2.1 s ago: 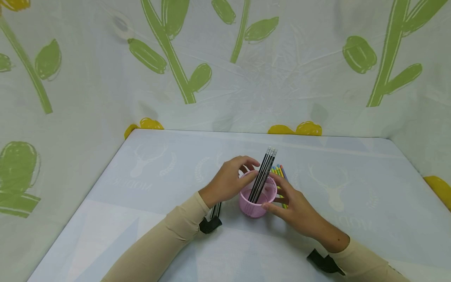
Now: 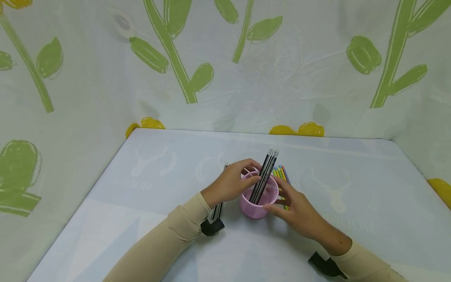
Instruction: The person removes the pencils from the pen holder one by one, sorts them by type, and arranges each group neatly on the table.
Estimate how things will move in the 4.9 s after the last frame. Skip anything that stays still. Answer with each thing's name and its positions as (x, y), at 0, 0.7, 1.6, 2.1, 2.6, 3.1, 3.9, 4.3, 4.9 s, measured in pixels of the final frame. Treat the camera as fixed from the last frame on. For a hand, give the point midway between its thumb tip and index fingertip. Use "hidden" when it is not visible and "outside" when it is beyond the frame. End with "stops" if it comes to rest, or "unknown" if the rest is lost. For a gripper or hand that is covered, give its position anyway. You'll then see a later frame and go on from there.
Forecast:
black striped pencil: (260, 175) (255, 172) (247, 159) (238, 153) (236, 153) (230, 155) (216, 175) (215, 183) (214, 187)
left hand: (261, 175) (256, 171) (247, 157) (237, 141) (234, 138) (229, 137) (220, 157) (220, 165) (222, 171)

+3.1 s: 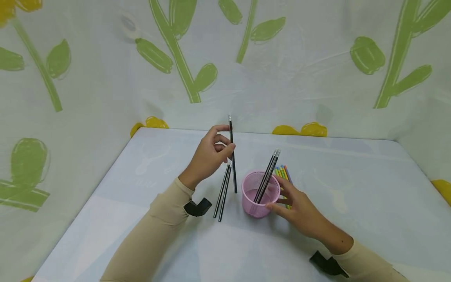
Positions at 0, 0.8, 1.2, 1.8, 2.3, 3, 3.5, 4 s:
black striped pencil: (233, 154) (219, 174) (218, 181) (218, 186) (217, 186) (217, 189) (217, 194) (217, 194)
left hand: (232, 137) (223, 157) (223, 164) (225, 170) (225, 171) (226, 169) (241, 160) (257, 166)

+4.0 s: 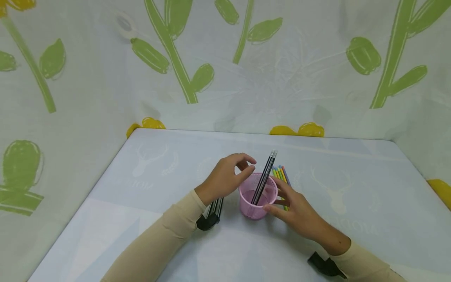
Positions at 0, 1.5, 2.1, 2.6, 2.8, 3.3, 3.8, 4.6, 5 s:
black striped pencil: (262, 177) (262, 177) (260, 177) (259, 175) (258, 174) (257, 172) (256, 171) (244, 154) (228, 143)
left hand: (254, 167) (263, 175) (262, 176) (261, 175) (259, 173) (258, 171) (258, 169) (243, 149) (226, 133)

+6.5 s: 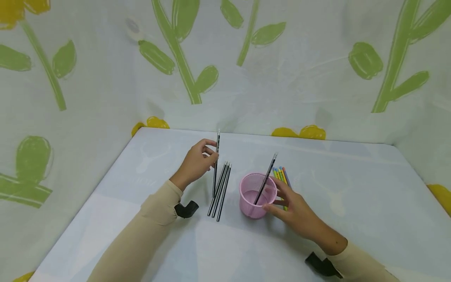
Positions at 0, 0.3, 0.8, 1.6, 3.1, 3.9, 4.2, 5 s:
black striped pencil: (216, 163) (211, 173) (210, 182) (212, 186) (218, 178) stops
left hand: (217, 149) (212, 159) (213, 169) (216, 175) (219, 163) (260, 165) (264, 171) (266, 176)

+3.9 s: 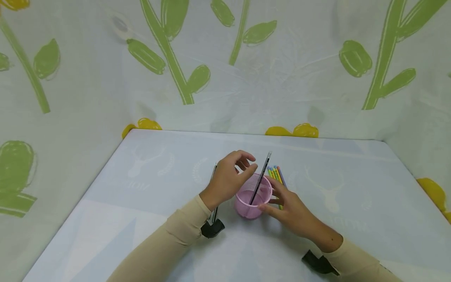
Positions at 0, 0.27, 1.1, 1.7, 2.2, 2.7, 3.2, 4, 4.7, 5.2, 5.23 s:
black striped pencil: (260, 179) (260, 179) (260, 177) (257, 176) (256, 173) (252, 170) (241, 156) (221, 149) (216, 165) (213, 176) (213, 177)
left hand: (255, 164) (259, 170) (261, 175) (259, 173) (259, 170) (256, 166) (241, 149) (220, 135) (220, 148) (216, 159) (216, 159)

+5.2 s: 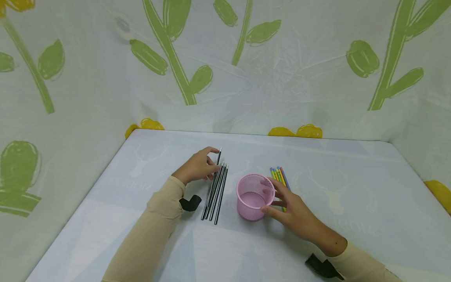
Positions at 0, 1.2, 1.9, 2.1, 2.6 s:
black striped pencil: (215, 178) (209, 186) stops
left hand: (219, 160) (215, 170) stops

